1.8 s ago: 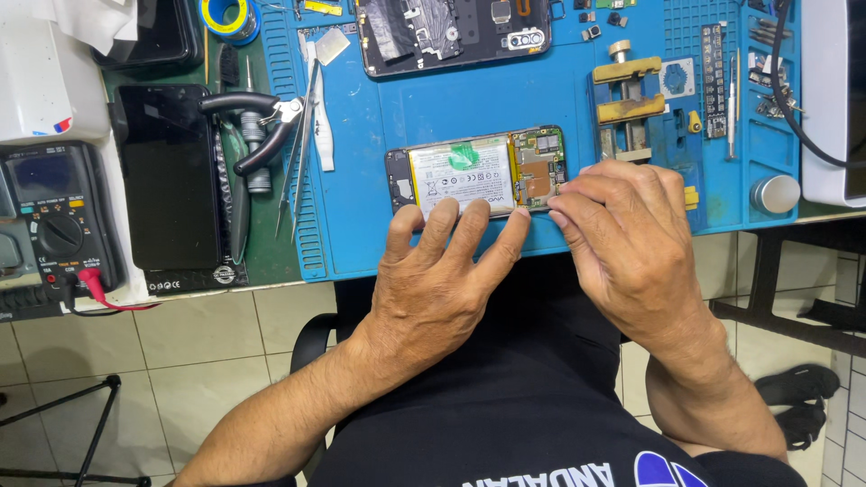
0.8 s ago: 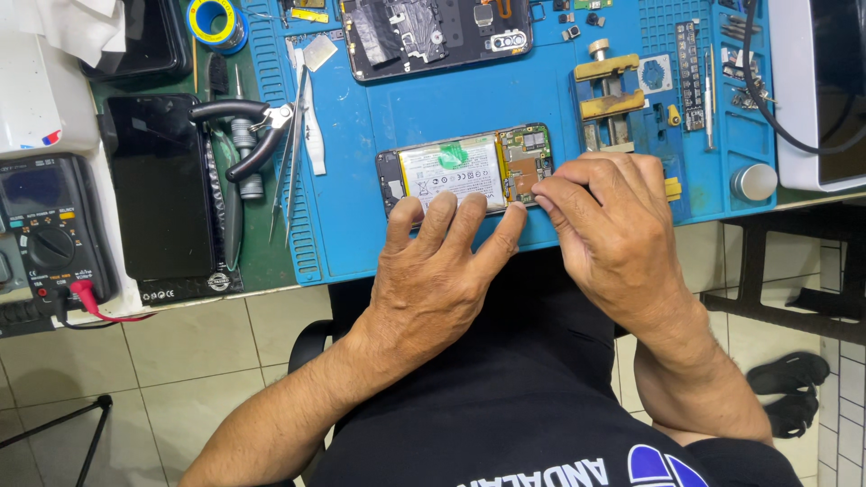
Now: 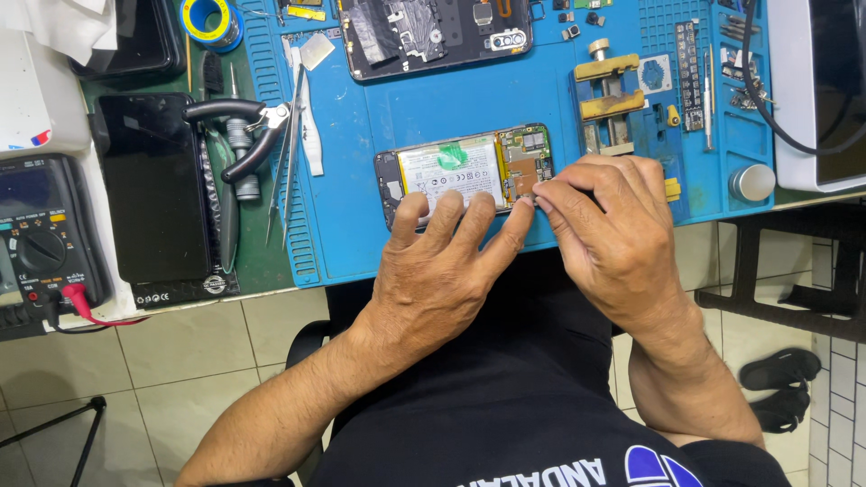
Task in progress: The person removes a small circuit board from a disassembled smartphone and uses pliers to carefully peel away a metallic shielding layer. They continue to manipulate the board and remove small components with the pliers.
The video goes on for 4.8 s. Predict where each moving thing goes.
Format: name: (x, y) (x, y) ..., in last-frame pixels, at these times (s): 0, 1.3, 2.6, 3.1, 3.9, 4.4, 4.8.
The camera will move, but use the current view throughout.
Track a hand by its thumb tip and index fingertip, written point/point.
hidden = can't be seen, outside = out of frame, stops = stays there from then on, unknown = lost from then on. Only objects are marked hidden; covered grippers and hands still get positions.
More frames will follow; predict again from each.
left hand: (495, 227)/(522, 197) (501, 219)/(538, 196) (505, 224)/(544, 196) (507, 210)/(512, 174) (510, 209)/(516, 174) (496, 214)/(486, 155) (500, 215)/(465, 128)
right hand: (539, 188)/(540, 185) (564, 204)/(560, 195) (572, 212)/(559, 196) (572, 204)/(558, 188) (567, 211)/(551, 188) (577, 200)/(566, 185) (662, 157)/(604, 111)

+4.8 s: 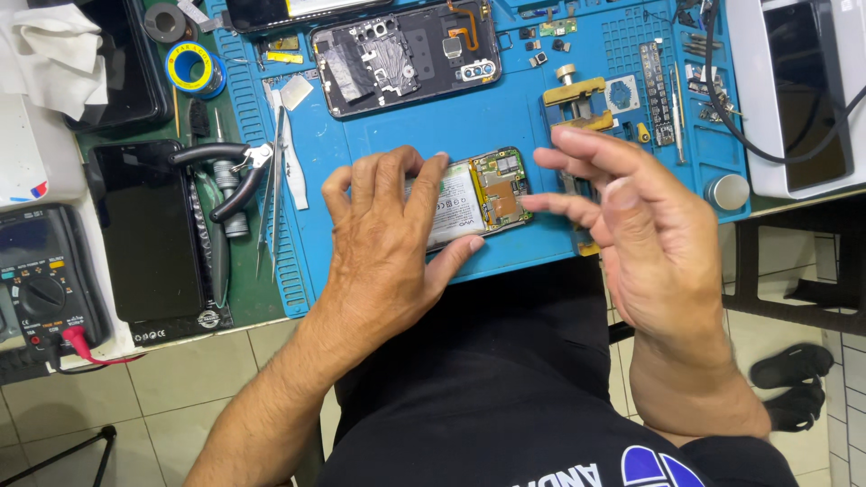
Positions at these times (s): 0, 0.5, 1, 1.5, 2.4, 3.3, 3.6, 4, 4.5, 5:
left hand: (481, 240)/(441, 160) (484, 240)/(439, 168) (486, 242)/(436, 175) (486, 238)/(439, 175) (483, 237)/(430, 177) stops
right hand: (618, 188)/(567, 143) (645, 214)/(546, 145) (637, 237)/(538, 146) (648, 183)/(553, 119) (563, 297)/(525, 161) (613, 199)/(559, 118) (603, 224)/(570, 102) (548, 256)/(543, 110) (485, 309)/(511, 128) (615, 171)/(571, 74)

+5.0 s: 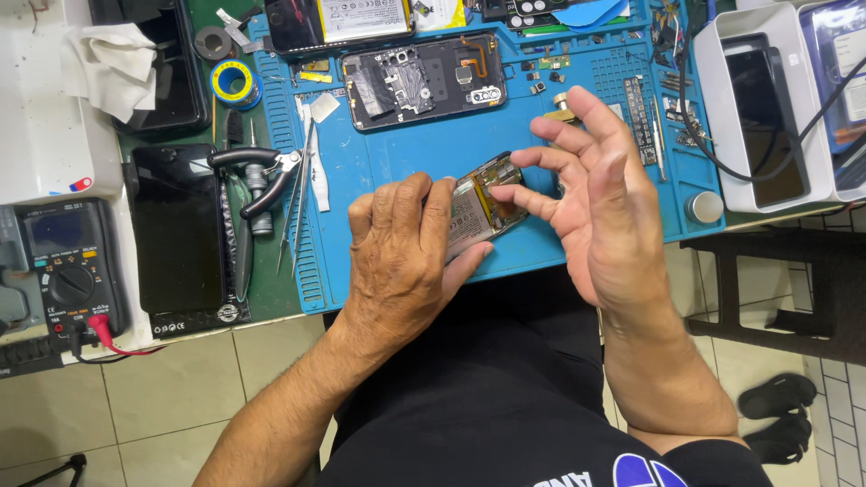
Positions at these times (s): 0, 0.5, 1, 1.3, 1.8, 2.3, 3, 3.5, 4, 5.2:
small circuit board with metal shielding: (501, 188) (505, 191) (502, 195) (501, 191) (504, 192) (506, 195) (508, 198) (511, 202) (515, 208) (589, 184)
left hand: (490, 239)/(446, 181) (491, 240)/(449, 182) (491, 243)/(449, 183) (491, 250)/(445, 187) (492, 252)/(452, 181) (490, 251)/(454, 183) (490, 252)/(456, 183) (490, 249)/(458, 182) (489, 249)/(490, 169) (480, 253)/(456, 190)
right hand: (616, 160)/(573, 94) (593, 196)/(560, 96) (584, 131)/(563, 88) (521, 212)/(515, 172) (516, 233)/(524, 168) (561, 137)/(563, 106) (553, 142)/(548, 106) (552, 137)/(545, 108) (556, 145)/(549, 115) (582, 189)/(589, 140)

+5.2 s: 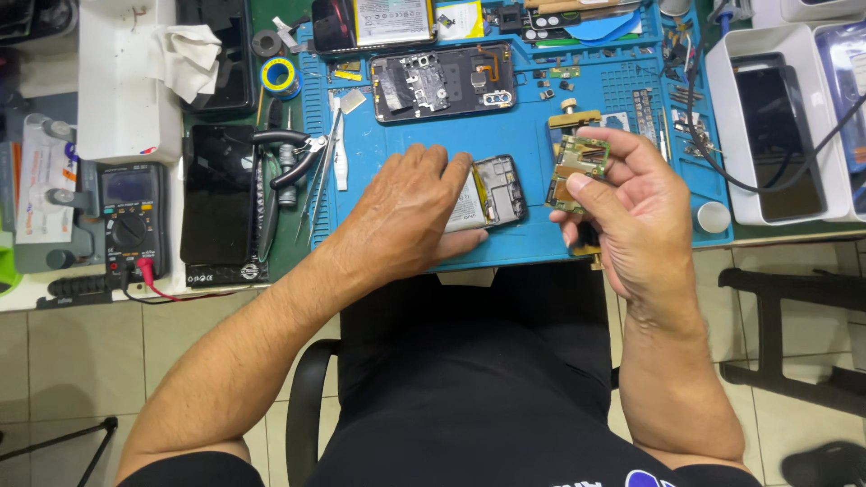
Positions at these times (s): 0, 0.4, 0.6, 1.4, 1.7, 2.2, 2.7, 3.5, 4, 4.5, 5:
opened smartphone chassis with battery: (452, 199) (441, 70) (448, 74) (443, 81) stops
small circuit board with metal shielding: (578, 174) (536, 195) (497, 217) (499, 212) (498, 213) (493, 207) (480, 213) (475, 187) (482, 184) (488, 178) (494, 176)
black-handled cutting pliers: (294, 152) (294, 152) (294, 152) (294, 152) (294, 152) (294, 152) (294, 152) (288, 137) (388, 222) (393, 211) (392, 195)
left hand: (478, 240)/(458, 177) (470, 117)/(452, 32) (478, 115)/(467, 33) (480, 126)/(458, 29) (460, 175)/(451, 178) (464, 212)/(458, 212) (446, 207)/(440, 220) (301, 164)/(275, 114) (407, 192)/(417, 212) (422, 244)/(390, 208) (400, 210)/(375, 201)
right hand: (570, 178)/(581, 134) (535, 214)/(547, 186) (514, 224)/(505, 206) (513, 219)/(504, 193) (515, 218)/(508, 186) (508, 209)/(502, 180) (470, 209)/(468, 186) (481, 173)/(478, 153) (477, 179)/(483, 143) (486, 172)/(486, 140) (491, 178)/(490, 139)

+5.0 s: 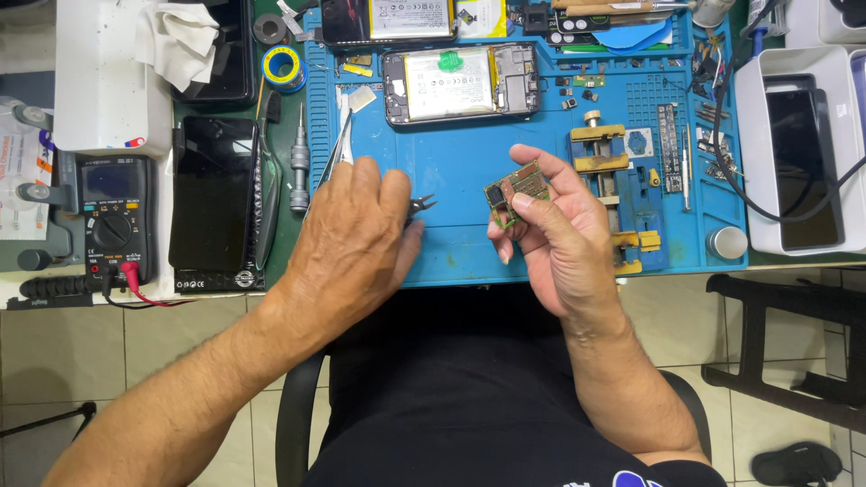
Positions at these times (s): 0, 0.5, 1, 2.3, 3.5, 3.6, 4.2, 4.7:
small circuit board with metal shielding: (517, 193) (516, 193) (515, 189) (514, 196) (509, 204) (509, 204) (507, 205) (507, 211)
black-handled cutting pliers: (407, 210) (374, 204) (405, 218) (457, 230) stops
left hand: (412, 221)/(388, 213) (398, 210)/(406, 202) (406, 214)/(458, 214) (461, 242)/(432, 238) (465, 232)/(437, 239) (463, 229)/(436, 239) (453, 226)/(433, 240) (440, 226)/(428, 244)
right hand: (516, 197)/(513, 152) (513, 201)/(511, 151) (506, 199)/(521, 149) (491, 205)/(501, 201) (486, 213)/(494, 206) stops

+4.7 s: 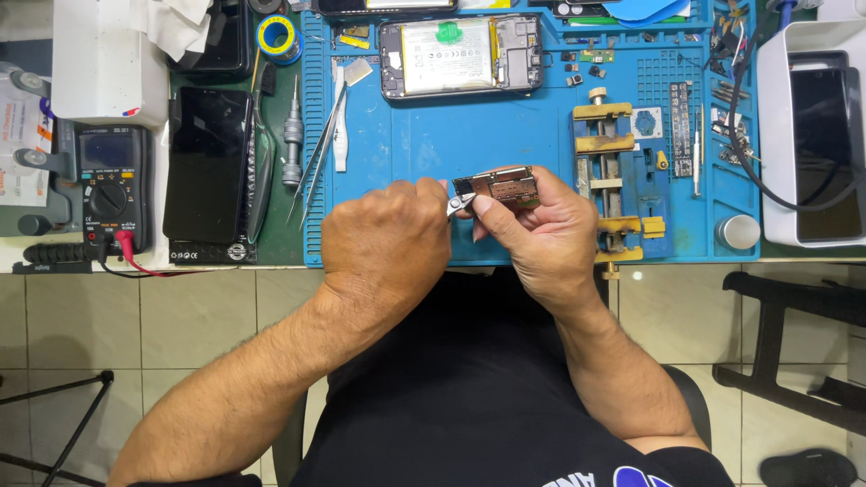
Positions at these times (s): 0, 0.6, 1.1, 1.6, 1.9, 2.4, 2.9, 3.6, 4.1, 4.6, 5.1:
small circuit board with metal shielding: (498, 189) (479, 200) (494, 194) (492, 194) (492, 194) (493, 197) (489, 199) (479, 211) (464, 221) (485, 199) (471, 205)
black-handled cutting pliers: (452, 208) (443, 212) (437, 220) (443, 218) (444, 217) (445, 218) (446, 220) (442, 225) (437, 232) (402, 220) (402, 208)
left hand: (430, 204)/(418, 221) (448, 210)/(414, 230) (431, 218)/(413, 234) (443, 220)/(420, 232) (444, 222)/(421, 231) (452, 226)/(421, 233) (454, 228)/(419, 235) (438, 228)/(411, 243) (450, 239)/(416, 263) (416, 217)/(400, 217) (437, 201)/(415, 235)
right hand: (475, 198)/(482, 185) (467, 199)/(467, 189) (471, 200)/(475, 191) (471, 202)/(480, 193) (470, 203)/(479, 191) (471, 205)/(480, 193) (469, 206)/(474, 194) (463, 214)/(469, 197) (457, 214)/(453, 204) (464, 217)/(476, 159) (466, 216)/(445, 161)

